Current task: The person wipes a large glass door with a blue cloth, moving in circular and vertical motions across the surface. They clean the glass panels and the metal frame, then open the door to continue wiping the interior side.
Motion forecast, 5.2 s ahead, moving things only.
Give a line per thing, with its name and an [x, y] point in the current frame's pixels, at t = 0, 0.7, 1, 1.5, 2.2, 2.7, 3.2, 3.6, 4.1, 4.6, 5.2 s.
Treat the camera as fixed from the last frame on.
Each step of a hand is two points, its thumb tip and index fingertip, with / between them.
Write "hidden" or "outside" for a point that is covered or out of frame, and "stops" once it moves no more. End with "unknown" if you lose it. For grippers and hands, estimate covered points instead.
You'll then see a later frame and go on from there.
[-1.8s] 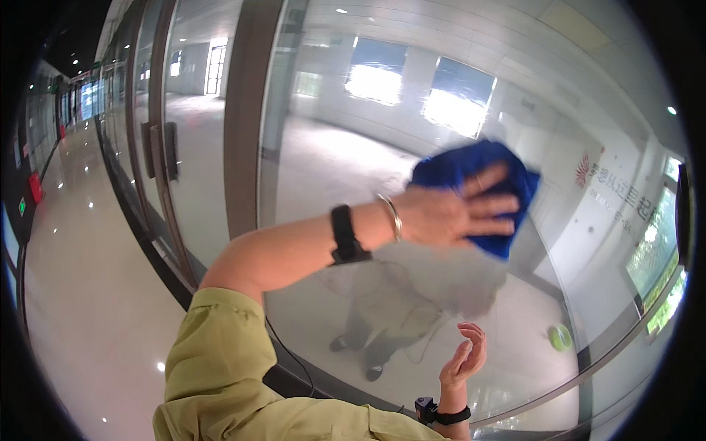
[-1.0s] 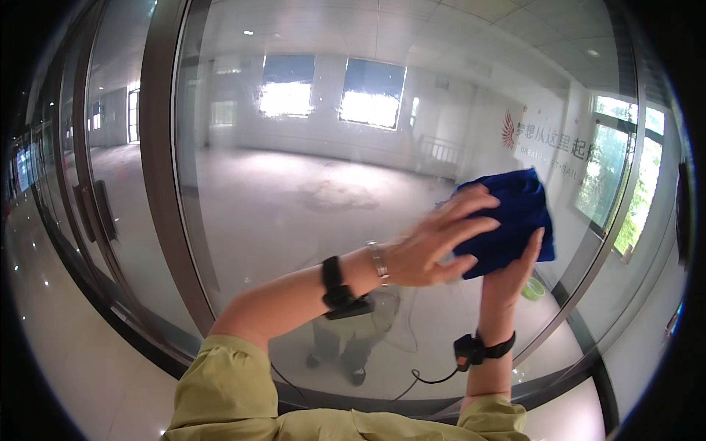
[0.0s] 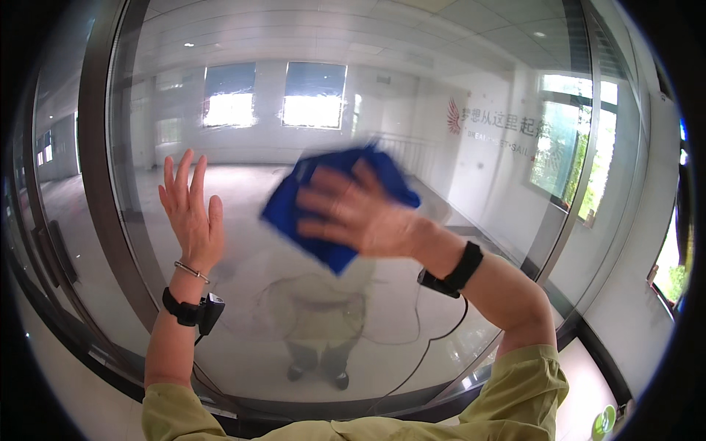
blue cloth: [336, 204] [271, 159] [561, 93] [406, 138] [350, 68] [277, 288] [200, 189] [316, 137] [312, 328] [247, 240] [265, 282]
left hand: [214, 197]/[204, 161] [222, 196]/[214, 164] [231, 192]/[224, 155] [216, 199]/[209, 165] [226, 195]/[209, 159] [189, 302]/[176, 276] [206, 349]/[198, 332] [204, 360]/[204, 351] [201, 368]/[199, 360] [201, 391]/[196, 384] [179, 385]/[176, 379]
right hand: [356, 220]/[313, 212] [280, 202]/[237, 193] [533, 82]/[560, 74] [400, 166]/[372, 138] [340, 99]/[303, 62] [290, 296]/[259, 294] [206, 218]/[172, 209] [319, 158]/[278, 132] [312, 334]/[293, 330] [250, 251]/[226, 242] [261, 296]/[254, 284]

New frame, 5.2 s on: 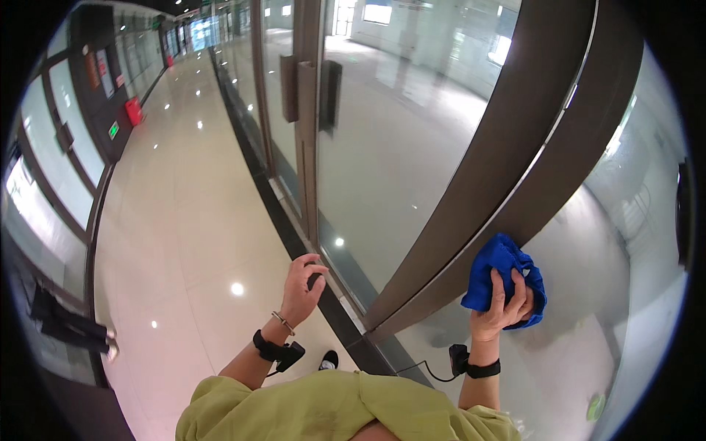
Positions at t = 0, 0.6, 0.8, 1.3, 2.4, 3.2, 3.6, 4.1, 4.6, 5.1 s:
blue cloth: [503, 280] [498, 283] [506, 246] [598, 52] [516, 143] [465, 80] outside [470, 76] [442, 176] [465, 126]
left hand: [321, 279]/[325, 271] [341, 223]/[348, 213] [347, 188]/[359, 173] [368, 164]/[383, 149] [384, 152]/[396, 131] [386, 155]/[398, 134] [384, 157]/[396, 135] [382, 155]/[393, 132] [388, 106]/[407, 74] [388, 124]/[404, 96]
right hand: [486, 287]/[494, 273] [472, 280]/[488, 272] [477, 241]/[494, 228] [580, 57]/[583, 3] [493, 174]/[503, 111] [448, 106]/[445, 52] outside [464, 101]/[452, 55] [420, 185]/[425, 148] [446, 149]/[447, 97]

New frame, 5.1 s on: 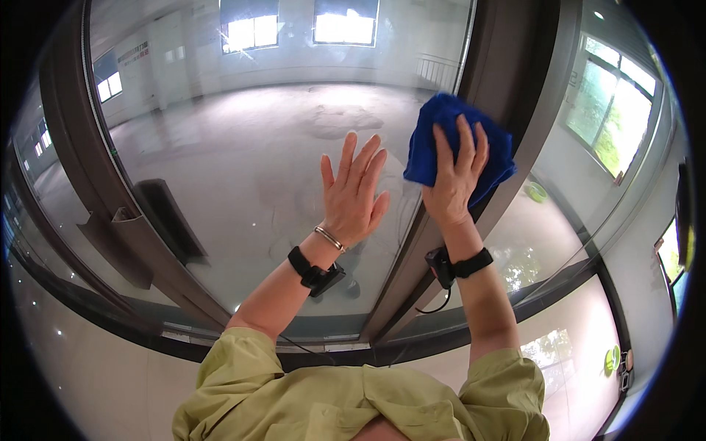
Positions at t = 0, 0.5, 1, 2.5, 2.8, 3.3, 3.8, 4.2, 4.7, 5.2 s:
blue cloth: [458, 148] [440, 174] [401, 239] [606, 96] [534, 175] [556, 102] [539, 166] [555, 103] [520, 8] [587, 85]
left hand: [386, 191]/[378, 150] [308, 187]/[289, 157] [310, 191]/[294, 155] [502, 185]/[505, 163] [505, 183]/[505, 161] [505, 188]/[505, 167] [536, 164]/[514, 146] [560, 125]/[565, 105] [522, 25]/outside [579, 95]/[596, 93]
right hand: [434, 171]/[430, 130] [416, 189]/[422, 153] [390, 256]/[375, 235] [593, 86]/[608, 74] [533, 182]/[523, 182] [547, 107]/[545, 88] [563, 169]/[546, 137] [585, 137]/[599, 123] [586, 137]/[600, 127] [587, 139]/[603, 131]

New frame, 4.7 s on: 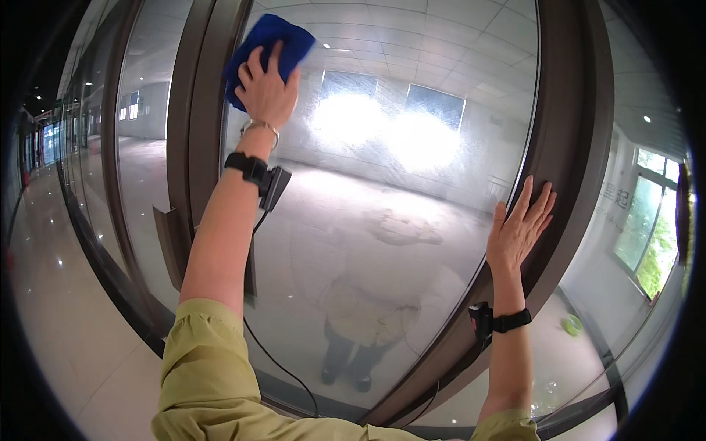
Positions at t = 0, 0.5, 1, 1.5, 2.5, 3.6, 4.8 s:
blue cloth: [268, 60] [464, 105] [414, 168] [275, 104] [298, 203] [251, 256] [329, 320]
left hand: [299, 71]/[286, 43] [458, 128]/[488, 111] [409, 197]/[439, 179] [308, 117]/[287, 101] [300, 228]/[295, 194] [282, 258]/[252, 250] [344, 337]/[343, 314]

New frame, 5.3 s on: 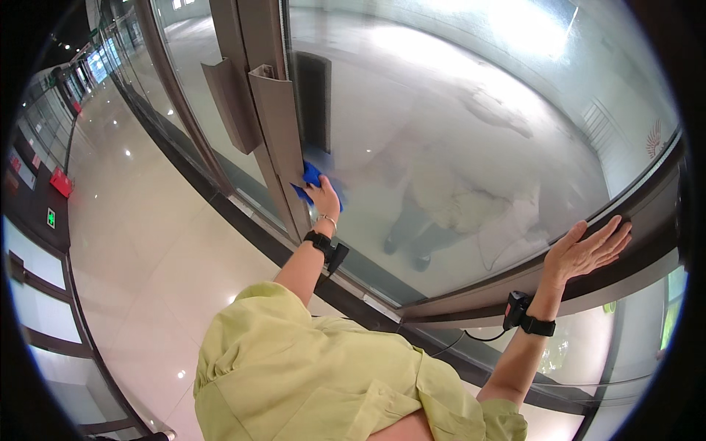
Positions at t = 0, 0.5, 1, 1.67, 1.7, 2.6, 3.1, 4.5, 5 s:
blue cloth: [316, 186] [367, 171] [405, 221] [426, 191] [416, 171] [444, 15] [440, 184] [485, 202] [447, 198]
left hand: [321, 174]/[306, 178] [394, 187]/[370, 160] [408, 240]/[413, 213] [427, 208]/[441, 195] [423, 196]/[436, 178] [489, 62]/[498, 13] [438, 215]/[463, 196] [471, 221]/[495, 224] [450, 211]/[460, 211]
right hand: [585, 219]/[618, 211] [588, 228]/[618, 220] [589, 223]/[619, 215] [570, 221]/[602, 213] [569, 222]/[601, 213] [560, 216]/[596, 208] [543, 250]/[573, 234] [473, 287]/[491, 275] [462, 295]/[469, 287]

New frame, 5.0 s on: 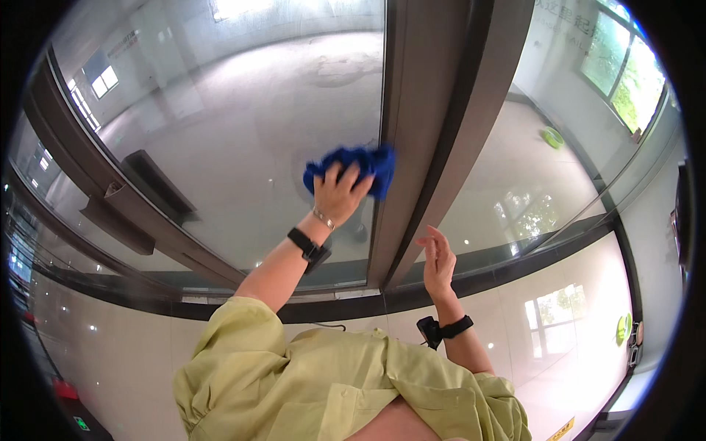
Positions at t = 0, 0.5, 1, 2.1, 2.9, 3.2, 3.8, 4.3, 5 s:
blue cloth: [351, 172] [375, 247] [482, 166] [399, 133] outside outside outside [230, 47] [180, 57]
left hand: [362, 181]/[370, 174] [381, 250]/[378, 243] [280, 194]/[275, 171] [277, 198]/[277, 176] [285, 196]/[288, 177] [283, 199]/[285, 181] [296, 196]/[300, 177] [301, 195]/[307, 176] [317, 195]/[323, 171]
right hand: [429, 239]/[429, 227] [379, 268]/[392, 234] [452, 187]/[487, 168] [386, 147]/[393, 113] [322, 24]/outside [345, 33]/[294, 8] outside [251, 82]/[195, 72] [197, 89]/[159, 88]

